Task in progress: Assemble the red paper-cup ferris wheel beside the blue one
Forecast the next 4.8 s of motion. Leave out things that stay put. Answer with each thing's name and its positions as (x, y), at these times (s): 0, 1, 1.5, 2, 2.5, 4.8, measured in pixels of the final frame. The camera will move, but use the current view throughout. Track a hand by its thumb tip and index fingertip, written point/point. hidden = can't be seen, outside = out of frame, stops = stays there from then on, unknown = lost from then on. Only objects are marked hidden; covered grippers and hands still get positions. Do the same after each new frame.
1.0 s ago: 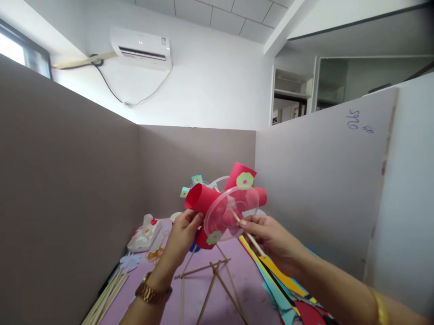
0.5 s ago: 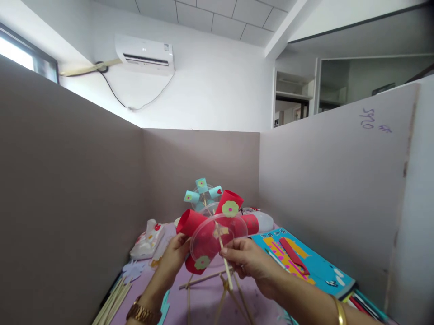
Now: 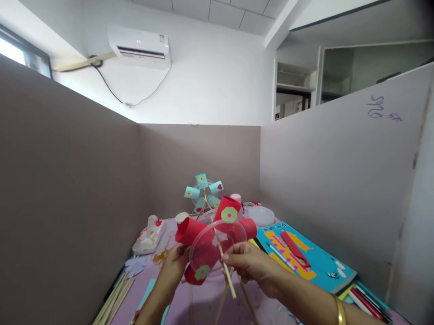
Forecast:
wooden stick stand: (218, 296) (223, 308) (226, 295) (226, 299) (226, 302) (223, 300)
right hand: (223, 261)/(227, 264) (245, 285)/(246, 300) (237, 280)/(231, 278) (233, 280)/(224, 280) (234, 284)/(225, 277) (264, 252)/(256, 231)

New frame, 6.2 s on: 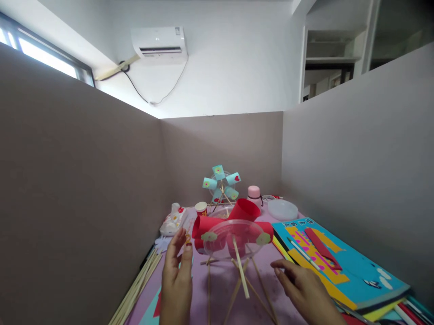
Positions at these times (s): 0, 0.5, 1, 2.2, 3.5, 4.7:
left hand: (188, 243)/(183, 230) (187, 250)/(189, 243) (189, 251)/(190, 244) (206, 250)/(200, 235) (194, 245)/(189, 238) (184, 244)/(177, 239)
right hand: (277, 267)/(269, 268) (274, 272)/(267, 273) (273, 273)/(266, 276) (273, 270)/(265, 271) (277, 259)/(277, 235) (273, 260)/(267, 242)

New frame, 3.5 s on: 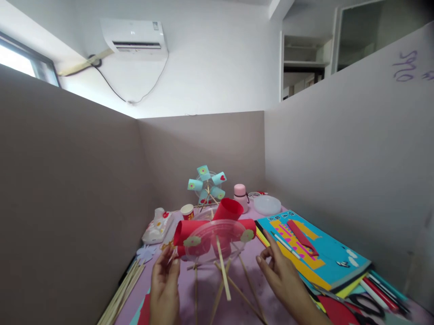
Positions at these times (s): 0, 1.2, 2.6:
left hand: (175, 253)/(170, 246) (163, 254)/(157, 248) (177, 184)/(200, 195)
right hand: (260, 256)/(260, 232) (256, 258)/(251, 240) (238, 226)/(234, 216)

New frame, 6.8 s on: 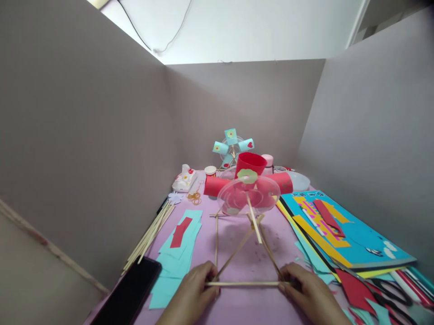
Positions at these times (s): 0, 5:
red paper-cup wheel with axle: (248, 190) (238, 182)
wooden stick stand: (245, 250) (240, 243)
right hand: (282, 286)/(284, 288) (282, 278)/(277, 275)

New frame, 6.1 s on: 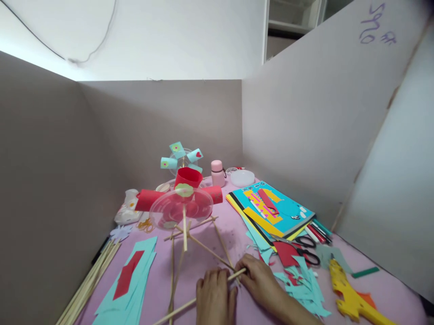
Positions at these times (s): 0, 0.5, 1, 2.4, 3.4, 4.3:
left hand: (230, 286)/(232, 275) (231, 277)/(238, 277) (236, 275)/(237, 281) (234, 309)/(234, 284) (244, 307)/(236, 279) (240, 312)/(238, 280)
right hand: (244, 276)/(237, 276) (245, 276)/(241, 271) (247, 278)/(239, 267) (244, 275)/(236, 274) stops

